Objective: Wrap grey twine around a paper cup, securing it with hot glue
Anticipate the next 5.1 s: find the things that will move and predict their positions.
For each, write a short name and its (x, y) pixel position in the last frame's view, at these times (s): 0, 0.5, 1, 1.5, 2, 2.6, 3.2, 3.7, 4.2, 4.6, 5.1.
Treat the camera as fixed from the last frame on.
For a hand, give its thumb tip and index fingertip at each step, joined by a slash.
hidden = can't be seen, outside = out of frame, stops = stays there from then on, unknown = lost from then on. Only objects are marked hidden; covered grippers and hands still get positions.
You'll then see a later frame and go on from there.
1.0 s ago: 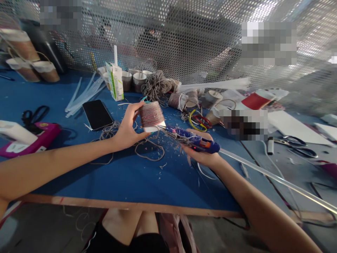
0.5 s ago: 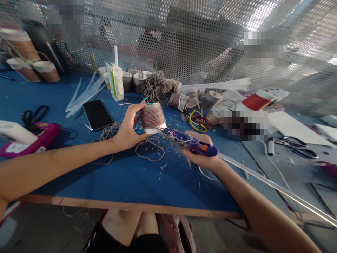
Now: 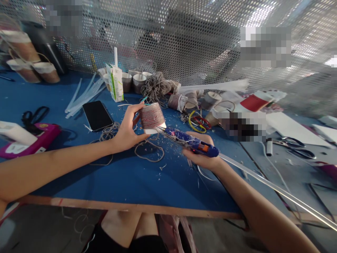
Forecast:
twine-wrapped paper cup: (153, 118) (152, 118) (152, 117) (152, 117) (154, 119) (156, 124) (154, 129) (156, 126) (157, 125) (157, 124) (156, 122)
blue hot glue gun: (194, 143) (197, 142) (200, 138) (200, 136) (184, 137) stops
grey twine strand: (150, 152) (150, 152) (150, 152) (150, 152) (150, 152) (164, 149) (168, 152) stops
left hand: (153, 136)/(145, 106) (152, 135)/(142, 106) (152, 136)/(142, 107) (151, 137)/(140, 107) (152, 138)/(143, 107) (152, 141)/(150, 111) (149, 141)/(153, 115) (150, 140)/(152, 113) (151, 143)/(150, 112) (153, 140)/(150, 111) (152, 140)/(146, 110)
right hand: (184, 146)/(190, 151) (187, 145)/(194, 149) (189, 142)/(197, 147) (189, 140)/(197, 144) (185, 150)/(189, 122) (220, 124)/(189, 144) (200, 135)/(193, 139) (195, 142)/(185, 155) (202, 122)/(198, 140) (190, 147)/(182, 157) (196, 139)/(188, 154)

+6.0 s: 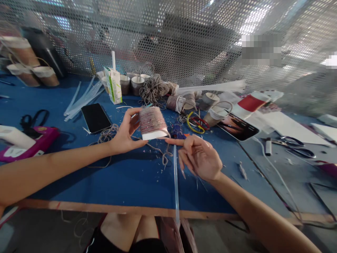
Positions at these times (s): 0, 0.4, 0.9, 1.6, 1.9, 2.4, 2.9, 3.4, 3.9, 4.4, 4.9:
twine-wrapped paper cup: (153, 123) (152, 125) (153, 125) (155, 129) (161, 142) (159, 141) (159, 142) (153, 140) (152, 138) (154, 136) (158, 135)
grey twine strand: (165, 154) (166, 154) (167, 149) (164, 154) hidden hidden hidden (161, 159) (161, 158) (161, 156) (161, 154)
left hand: (149, 143)/(144, 113) (148, 144)/(144, 114) (149, 144)/(144, 115) (149, 150)/(145, 116) (152, 158)/(160, 124) (151, 166)/(159, 120) (152, 163)/(161, 122) (155, 151)/(157, 123) (154, 149)/(155, 114) (153, 158)/(155, 119) (155, 147)/(157, 118)
right hand: (201, 134)/(192, 155) (203, 131)/(195, 149) (210, 128)/(202, 139) (209, 126)/(203, 135) (162, 162)/(176, 122) (162, 158)/(173, 127) (162, 157)/(170, 126) (173, 160)/(177, 122) (168, 174)/(177, 123) (159, 154)/(171, 125) (160, 156)/(171, 122)

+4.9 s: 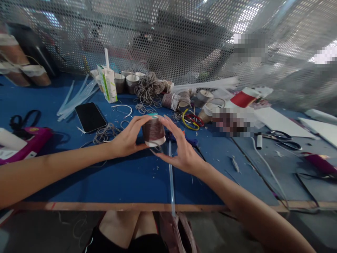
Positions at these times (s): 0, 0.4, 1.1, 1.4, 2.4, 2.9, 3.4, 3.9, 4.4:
twine-wrapped paper cup: (154, 132) (138, 111) (152, 127) (150, 125) (146, 120) (146, 121) (144, 119) stops
blue hot glue gun: (173, 136) (173, 136) (178, 136) (178, 132) (182, 134) (185, 136) (189, 133) (192, 129) (184, 132)
grey twine strand: (156, 150) (147, 139) (153, 149) (153, 149) (154, 143) stops
left hand: (152, 144)/(152, 116) (143, 129)/(125, 98) (150, 142)/(144, 113) (148, 139)/(143, 111) (147, 135)/(141, 106) (148, 135)/(141, 107) (148, 134)/(139, 107) (148, 133)/(138, 107) (147, 136)/(133, 104)
right hand: (156, 152)/(165, 119) (182, 141)/(175, 140) (188, 141)/(180, 125) (186, 135)/(181, 126) unknown

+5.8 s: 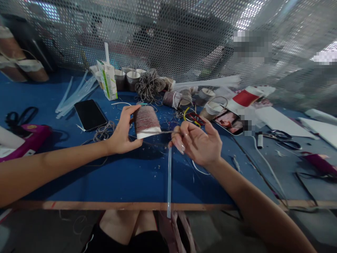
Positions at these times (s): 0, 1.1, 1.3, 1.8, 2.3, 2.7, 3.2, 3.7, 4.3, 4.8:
twine-wrapped paper cup: (147, 122) (148, 125) (148, 125) (150, 126) (151, 126) (151, 127) (152, 129) (158, 135) (159, 136) (148, 114)
grey twine strand: (166, 132) (161, 145) (161, 145) (163, 146) (163, 146) (164, 148) (165, 148) hidden hidden (154, 142)
left hand: (145, 138)/(143, 106) (144, 138)/(149, 110) (143, 138)/(148, 110) (145, 141)/(146, 111) (145, 143)/(145, 111) (145, 142)/(145, 112) (145, 146)/(145, 114) (149, 156)/(156, 119) (152, 151)/(156, 116) (147, 135)/(133, 101)
right hand: (205, 115)/(189, 136) (186, 135)/(178, 148) (189, 121)/(184, 140) (191, 118)/(188, 137) (194, 124)/(189, 139) (196, 117)/(195, 135) (192, 117)/(188, 134) (163, 155)/(168, 116) (162, 150)/(171, 123) (177, 130)/(184, 116)

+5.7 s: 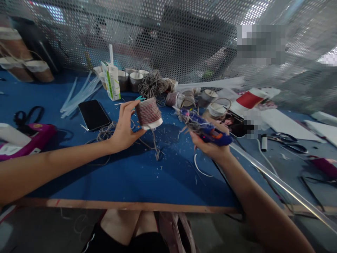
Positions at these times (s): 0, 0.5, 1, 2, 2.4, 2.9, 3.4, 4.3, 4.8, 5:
twine-wrapped paper cup: (149, 114) (150, 116) (151, 117) (148, 115) (149, 115) (150, 116) (154, 122) (156, 128) (153, 126) (153, 127)
blue hot glue gun: (204, 129) (182, 146) (180, 147) (188, 140) (191, 136) (182, 137) (180, 135) stops
grey twine strand: (156, 146) (157, 147) (157, 147) (155, 148) (155, 148) (156, 145) (161, 147) (171, 139) (167, 143) (166, 148)
left hand: (151, 130)/(141, 101) (152, 135)/(144, 103) (152, 133)/(145, 105) (150, 131)/(139, 104) (151, 131)/(139, 104) (149, 131)/(141, 102) (152, 138)/(149, 107) (149, 143)/(153, 113) (149, 138)/(153, 111) (152, 140)/(153, 111)
right hand: (188, 131)/(192, 133) (175, 147)/(184, 149) (176, 147)/(183, 150) (183, 142)/(195, 146) (186, 138)/(198, 142) (181, 146)/(190, 125) (183, 144)/(177, 149) (170, 137)/(181, 137) (203, 141)/(204, 140) (178, 156)/(175, 161)

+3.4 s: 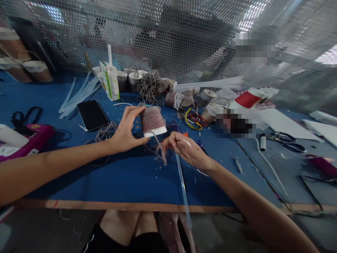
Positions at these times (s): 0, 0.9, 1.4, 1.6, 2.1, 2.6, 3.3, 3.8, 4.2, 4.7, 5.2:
twine-wrapped paper cup: (153, 122) (155, 128) (152, 126) (153, 127) (153, 126) (156, 127) (154, 124) (152, 125) (154, 124) stops
grey twine strand: (160, 147) (170, 139) (166, 143) (165, 148) (167, 143) (169, 144) (170, 139) (167, 140) (168, 138) (168, 141) (169, 140)
left hand: (151, 138)/(147, 107) (148, 144)/(152, 113) (148, 138)/(152, 111) (151, 140)/(152, 111) (150, 137)/(152, 112) (151, 139)/(151, 113) (146, 135)/(149, 111) (149, 139)/(153, 112) (151, 139)/(151, 112) stops
right hand: (182, 144)/(176, 149) (169, 137)/(180, 136) (202, 141)/(203, 140) (177, 156)/(174, 161) (191, 143)/(190, 148) (181, 147)/(182, 150) unknown

